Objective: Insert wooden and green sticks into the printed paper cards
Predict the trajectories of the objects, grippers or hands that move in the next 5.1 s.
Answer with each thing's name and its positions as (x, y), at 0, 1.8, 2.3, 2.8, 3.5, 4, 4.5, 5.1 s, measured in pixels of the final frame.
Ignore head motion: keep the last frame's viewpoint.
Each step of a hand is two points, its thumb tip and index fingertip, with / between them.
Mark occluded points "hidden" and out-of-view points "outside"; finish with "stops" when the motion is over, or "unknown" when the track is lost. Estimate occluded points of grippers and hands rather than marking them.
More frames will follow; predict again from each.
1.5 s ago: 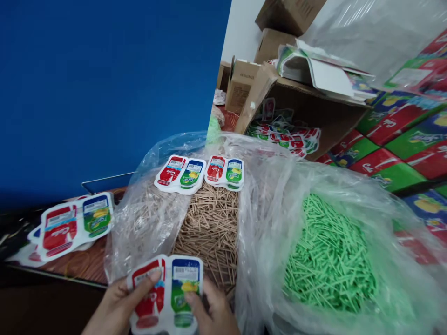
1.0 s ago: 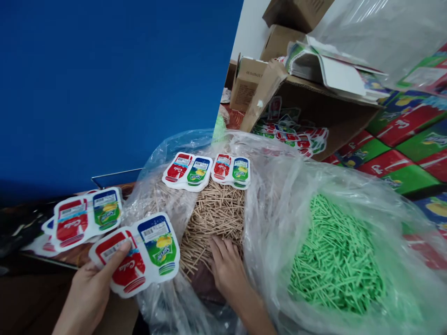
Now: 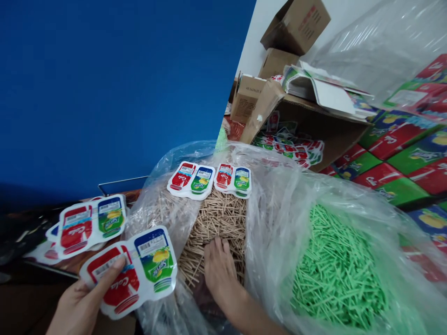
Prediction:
printed Cola and Sprite card: (131, 270) (174, 231) (169, 247) (168, 248) (193, 259) (210, 258) (211, 256) (209, 259)
bunch of wooden sticks: hidden (219, 288) (210, 288) (211, 286) (244, 283) (252, 283) (251, 278) (250, 278)
left hand: (135, 262)/(125, 254) (175, 222)/(172, 218) (166, 234)/(161, 229) (165, 238)/(159, 231) (192, 250)/(188, 252) (214, 254)/(205, 255) (216, 250)/(206, 252) (213, 253)/(204, 253)
right hand: (213, 267)/(205, 247) (218, 290)/(206, 291) (210, 291)/(200, 290) (215, 291)/(204, 284) (243, 284)/(233, 276) (251, 284)/(240, 274) (252, 280)/(240, 272) (252, 281)/(239, 274)

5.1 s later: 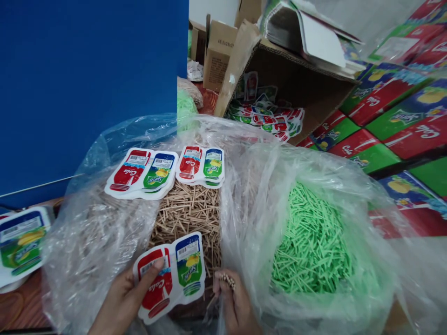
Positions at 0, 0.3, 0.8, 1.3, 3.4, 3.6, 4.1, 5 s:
printed Cola and Sprite card: (171, 276) (169, 278) (163, 283) (181, 306) hidden (229, 299) (241, 309) (256, 323)
bunch of wooden sticks: (224, 279) (224, 280) (217, 272) (221, 263) hidden hidden hidden hidden
left hand: (176, 269)/(165, 268) (173, 272)/(164, 270) (166, 270)/(160, 275) (178, 281)/(171, 292) unknown
right hand: (226, 284)/(213, 276) (225, 284)/(213, 276) (217, 277)/(208, 270) (218, 252)/(209, 251) unknown

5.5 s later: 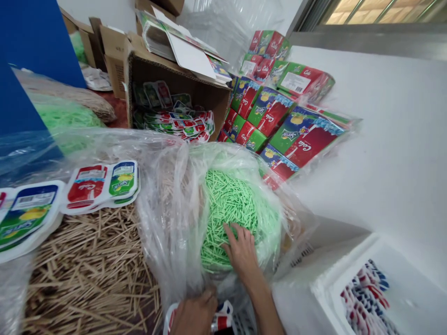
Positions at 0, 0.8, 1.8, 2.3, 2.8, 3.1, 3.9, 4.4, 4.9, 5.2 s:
printed Cola and Sprite card: (207, 318) (207, 316) (209, 318) (216, 312) (223, 297) (219, 300) (218, 309) (216, 291) (214, 294) (210, 294)
bunch of green sticks: hidden hidden (236, 232) (223, 231) (226, 240) (218, 244) (218, 261) (228, 242) (223, 245) (221, 247)
left hand: (198, 331)/(217, 312) (200, 328)/(217, 307) (203, 326)/(218, 312) (213, 317)/(224, 311) (220, 290)/(221, 294) (220, 284)/(222, 288) (214, 310)/(223, 307) (220, 263)/(223, 266) (221, 271)/(223, 276) (216, 270)/(221, 270)
right hand: (227, 241)/(223, 225) (230, 239)/(225, 223) (236, 236)/(230, 227) (222, 228)/(216, 224) (226, 229)/(221, 227) (218, 241)/(215, 237) (217, 264)/(216, 263) (224, 244)/(218, 238) (224, 244)/(218, 239) (223, 239)/(216, 236)

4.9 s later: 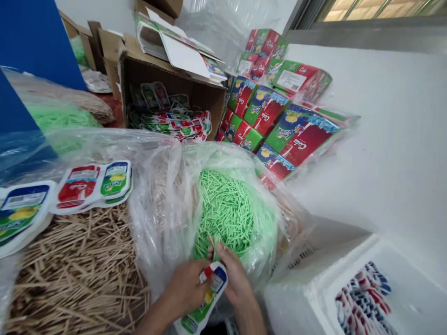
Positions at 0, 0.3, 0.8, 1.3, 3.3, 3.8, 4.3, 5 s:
printed Cola and Sprite card: (205, 296) (202, 296) (201, 301) (201, 312) hidden (121, 308) (134, 304) (152, 298)
bunch of green sticks: (215, 246) (213, 248) (218, 245) (209, 260) (213, 265) (204, 259) (205, 259) (185, 262)
left hand: (213, 273)/(216, 277) (209, 271)/(213, 271) (208, 278)/(215, 274) (199, 304)/(206, 312) unknown
right hand: (216, 245)/(211, 240) (215, 240)/(208, 237) (212, 248)/(211, 240) (204, 258)/(200, 247) (207, 266)/(198, 267) (198, 260)/(191, 261) (199, 261)/(190, 264) (180, 262)/(173, 272)

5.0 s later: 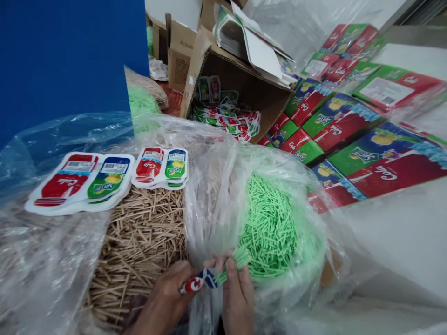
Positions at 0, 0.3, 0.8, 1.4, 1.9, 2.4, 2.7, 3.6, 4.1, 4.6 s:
printed Cola and Sprite card: (199, 282) (200, 281) (199, 280) (193, 283) (181, 288) (149, 291) (141, 216) (161, 171) stops
bunch of green sticks: (235, 262) (235, 259) (220, 279) (223, 269) hidden hidden hidden hidden hidden hidden
left hand: (203, 276)/(201, 285) (201, 277)/(200, 288) (200, 277)/(209, 278) (198, 285)/(199, 290) (192, 283)/(195, 285) (154, 273)/(153, 264) (123, 206)/(132, 196) (155, 159)/(153, 150) (146, 162)/(145, 152) (142, 153)/(140, 147)
right hand: (231, 260)/(221, 266) (233, 256)/(223, 267) (214, 278)/(202, 272) (218, 270)/(202, 268) (212, 289)/(202, 273) (160, 294)/(158, 269) (162, 207)/(160, 203) (179, 167)/(180, 153) (168, 172)/(171, 160) (142, 185)/(146, 166)

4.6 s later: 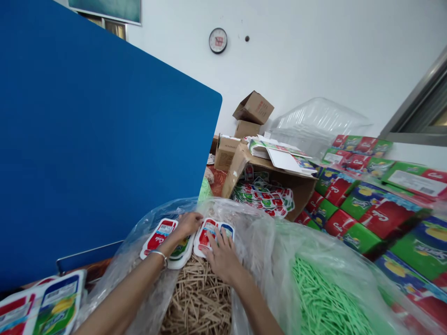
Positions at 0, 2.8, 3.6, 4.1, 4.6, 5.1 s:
right hand: (204, 249)/(207, 233) (212, 240)/(207, 227) unknown

